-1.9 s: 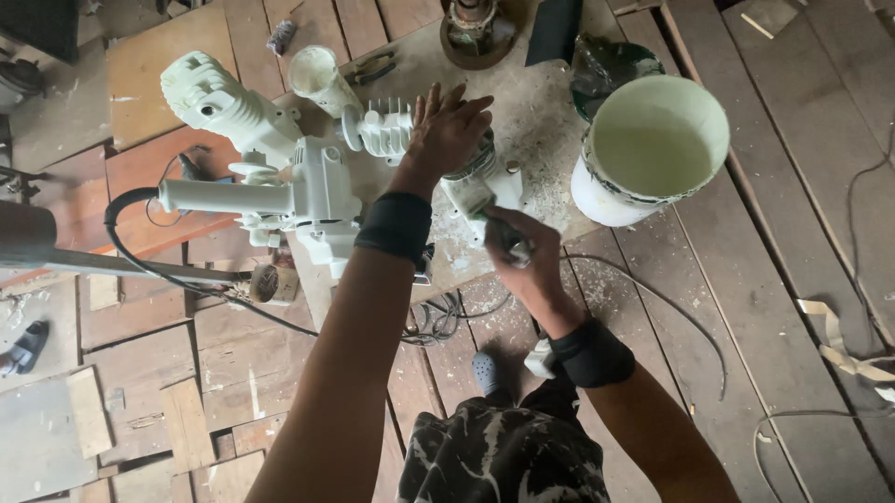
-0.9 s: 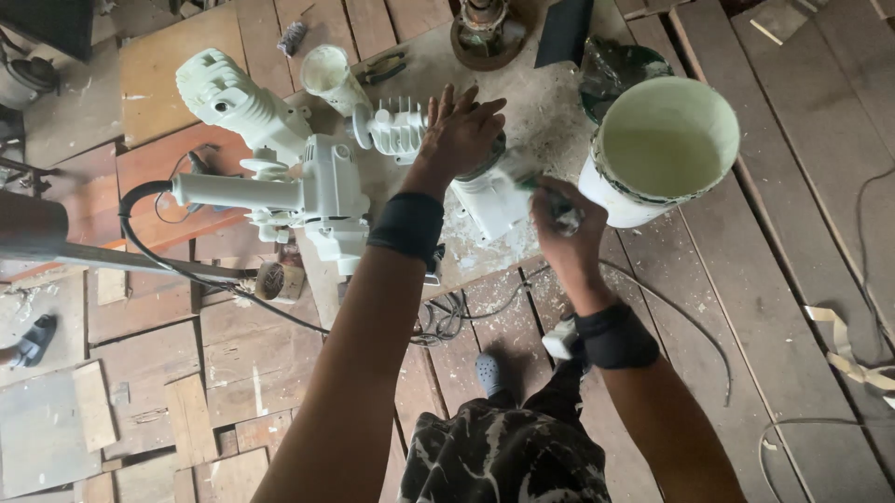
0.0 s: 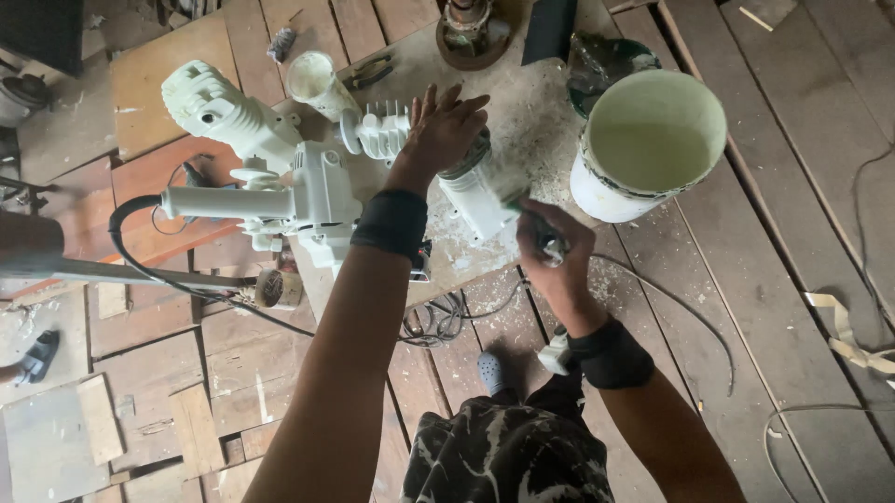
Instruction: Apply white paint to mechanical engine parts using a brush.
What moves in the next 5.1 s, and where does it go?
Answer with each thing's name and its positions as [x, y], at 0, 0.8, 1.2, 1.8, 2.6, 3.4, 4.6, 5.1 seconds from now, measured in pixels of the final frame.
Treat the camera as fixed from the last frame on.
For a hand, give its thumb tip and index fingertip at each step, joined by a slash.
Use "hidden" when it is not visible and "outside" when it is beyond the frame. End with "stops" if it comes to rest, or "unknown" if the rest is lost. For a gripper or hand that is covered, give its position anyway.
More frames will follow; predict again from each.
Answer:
green-handled paintbrush: [526, 212] [502, 213] [491, 219] [482, 228] [458, 238] [531, 201] [527, 225] [485, 242]
right hand: [515, 229]/[518, 205] [496, 224]/[496, 203] [489, 228]/[491, 206] [478, 237]/[484, 211] [449, 245]/[448, 217] [531, 217]/[536, 192] [516, 246]/[518, 227] [485, 262]/[485, 240]

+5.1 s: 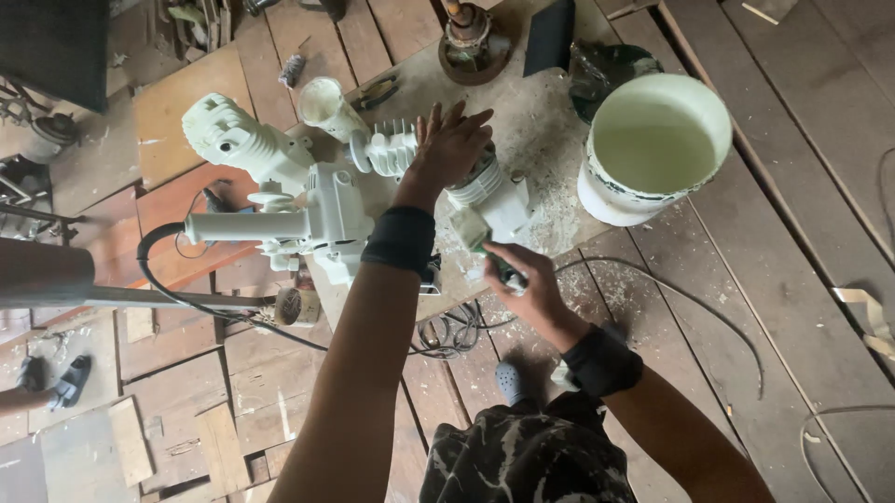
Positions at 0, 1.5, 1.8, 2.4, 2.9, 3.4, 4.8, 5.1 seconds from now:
green-handled paintbrush: [485, 247] [484, 230] [482, 226] [569, 226] [684, 141] [621, 145] [666, 67] [691, 61]
engine cylinder with dark finned top and white base: [485, 190] [469, 172] [469, 169] [475, 185] [474, 216] [460, 227] [479, 198] [473, 189]
left hand: [488, 139]/[492, 117] [465, 122]/[473, 104] [457, 120]/[467, 103] [464, 129]/[466, 117] [482, 166]/[465, 132] [472, 189]/[461, 154] [498, 151]/[483, 112] [496, 148]/[485, 110]
right hand: [486, 266]/[485, 244] [476, 244]/[481, 222] [482, 241]/[486, 221] [576, 241]/[575, 225] [692, 146]/[693, 135] [603, 137]/[635, 126] [661, 53]/[690, 46] [671, 30]/[704, 39]

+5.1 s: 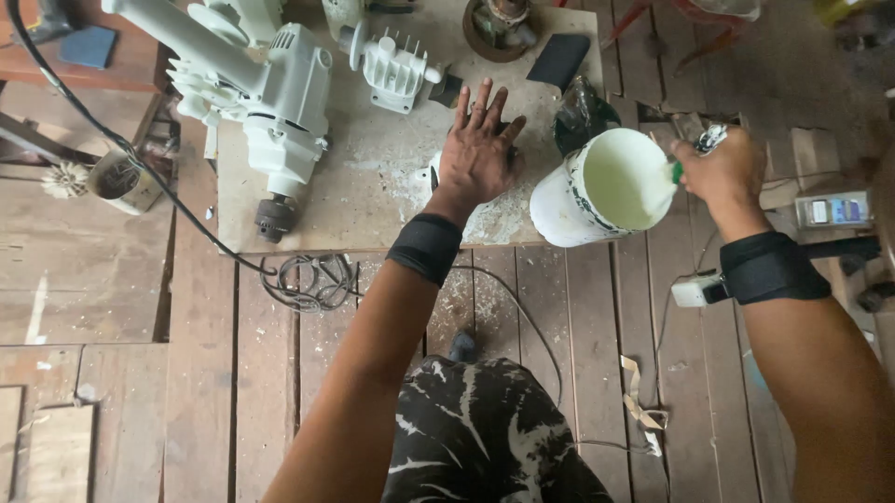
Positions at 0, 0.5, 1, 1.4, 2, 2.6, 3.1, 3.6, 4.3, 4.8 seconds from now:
green-handled paintbrush: [677, 170] [738, 191] [724, 191] [760, 198] [745, 202] [714, 198] [722, 212] [711, 225] [724, 236] [716, 237]
engine cylinder with dark finned top and white base: [475, 179] [476, 179] [489, 189] [474, 202] [476, 203] [477, 199] [471, 199] [460, 192] [490, 179] [503, 180]
left hand: [521, 154]/[522, 117] [522, 155]/[523, 114] [521, 161]/[524, 120] [504, 168]/[508, 130] [507, 169]/[509, 132] [506, 167]/[507, 130] [496, 170]/[500, 129] [480, 157]/[482, 108] [507, 124]/[476, 91] [512, 141]/[513, 109]
right hand: [677, 142]/[692, 161] [765, 172]/[770, 185] [751, 198]/[753, 185] [777, 215]/[778, 204] [758, 218]/[756, 203] [748, 199]/[740, 204] [753, 218]/[743, 225] [738, 226]/[737, 236] [750, 242]/[744, 256] [747, 244]/[739, 253]

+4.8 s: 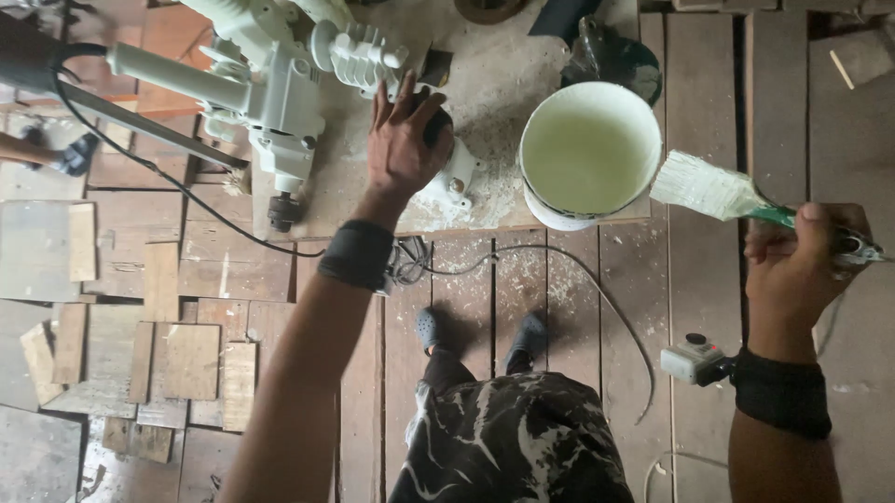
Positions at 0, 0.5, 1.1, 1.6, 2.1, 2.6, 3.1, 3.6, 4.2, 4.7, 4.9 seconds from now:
green-handled paintbrush: [757, 207] [694, 222] [693, 272] [549, 267] [453, 214] [442, 201] [439, 194] [425, 199] [427, 201] [415, 206] [393, 200]
engine cylinder with dark finned top and white base: [441, 166] [427, 183] [426, 180] [422, 160] [421, 166] [420, 165] [415, 166] [415, 164] [413, 163] [413, 163] [412, 155]
left hand: [442, 125]/[438, 92] [445, 184]/[462, 137] [451, 172]/[451, 106] [446, 107]/[456, 65] [446, 114]/[453, 72] [448, 110]/[453, 68] [446, 112]/[452, 71] [446, 110]/[451, 68] stops
right hand: [807, 216]/[796, 230] [749, 232]/[736, 247] [738, 301]/[714, 308] [582, 302]/[576, 282] [463, 225]/[466, 217] [444, 210]/[448, 204] [441, 199]/[439, 192] [420, 200]/[423, 197] [434, 207]/[435, 203] [415, 209]/[416, 208] [399, 209]/[402, 208]

